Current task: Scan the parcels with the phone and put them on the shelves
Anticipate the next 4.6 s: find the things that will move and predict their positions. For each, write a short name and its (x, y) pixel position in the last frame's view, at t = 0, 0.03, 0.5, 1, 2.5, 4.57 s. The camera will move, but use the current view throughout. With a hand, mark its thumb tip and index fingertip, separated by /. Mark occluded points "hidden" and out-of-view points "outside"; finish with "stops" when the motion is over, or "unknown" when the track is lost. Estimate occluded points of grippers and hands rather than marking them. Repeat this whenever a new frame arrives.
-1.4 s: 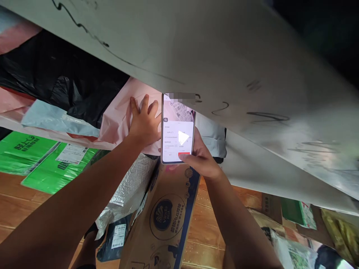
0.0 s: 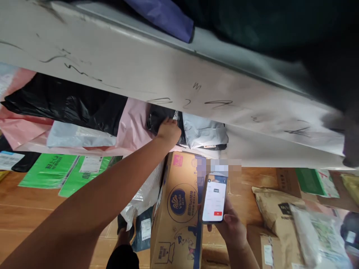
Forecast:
smartphone: (215, 194) (215, 195) (205, 211) (205, 222) (163, 144) (202, 199)
small black plastic parcel: (158, 120) (161, 118) (167, 106) (142, 113) (143, 116) (154, 119)
left hand: (178, 140)/(177, 132) (178, 145)/(178, 135) (175, 135)/(178, 130) (163, 127)/(163, 119) (148, 130)/(150, 113) (175, 120)/(171, 117)
right hand: (225, 215)/(215, 189) (224, 215)/(215, 188) (216, 226)/(208, 200) (216, 238)/(209, 211) (167, 151)/(167, 139) (207, 222)/(205, 189)

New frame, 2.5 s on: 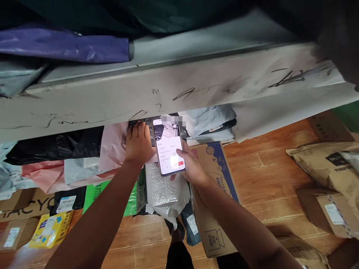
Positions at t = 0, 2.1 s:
smartphone: (169, 146) (227, 181)
small black plastic parcel: (143, 129) (153, 127)
left hand: (153, 139)/(148, 123) (173, 120)/(168, 118)
right hand: (175, 151)/(171, 140) (239, 201)/(227, 172)

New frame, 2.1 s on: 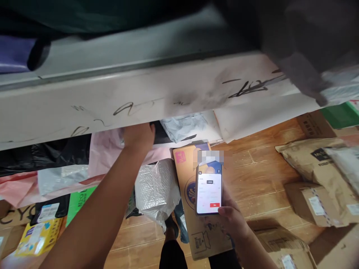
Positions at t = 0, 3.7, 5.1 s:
smartphone: (209, 187) (211, 176) (208, 149)
small black plastic parcel: (135, 132) (145, 130) (145, 130)
flat black plastic parcel: (160, 133) (159, 127) (175, 126)
left hand: (156, 123)/(152, 121) (185, 118)/(176, 122) unknown
right hand: (219, 208)/(210, 176) (233, 202)/(211, 164) (222, 150)/(210, 134)

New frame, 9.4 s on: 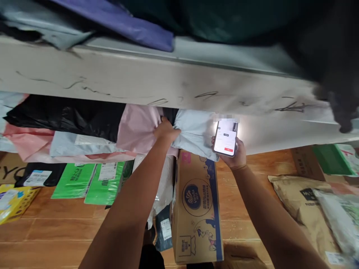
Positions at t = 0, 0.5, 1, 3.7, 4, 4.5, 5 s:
smartphone: (226, 136) (204, 125) (198, 112) hidden hidden hidden hidden
right hand: (234, 137)/(222, 133) (208, 122)/(203, 120) (199, 112)/(195, 110) unknown

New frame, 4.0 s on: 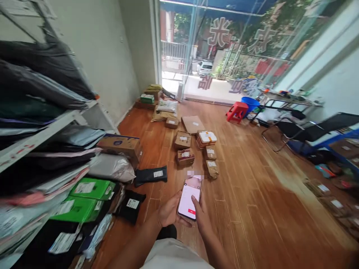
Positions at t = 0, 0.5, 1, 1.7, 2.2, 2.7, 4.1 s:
smartphone: (190, 197) (146, 236) (192, 238) outside outside outside outside
left hand: (183, 192)/(195, 195) (137, 235)/(145, 221) (187, 253)/(179, 228) outside outside outside outside
right hand: (193, 196)/(193, 187) (149, 238)/(149, 224) (194, 235)/(188, 225) (249, 268)/(234, 264) outside outside outside

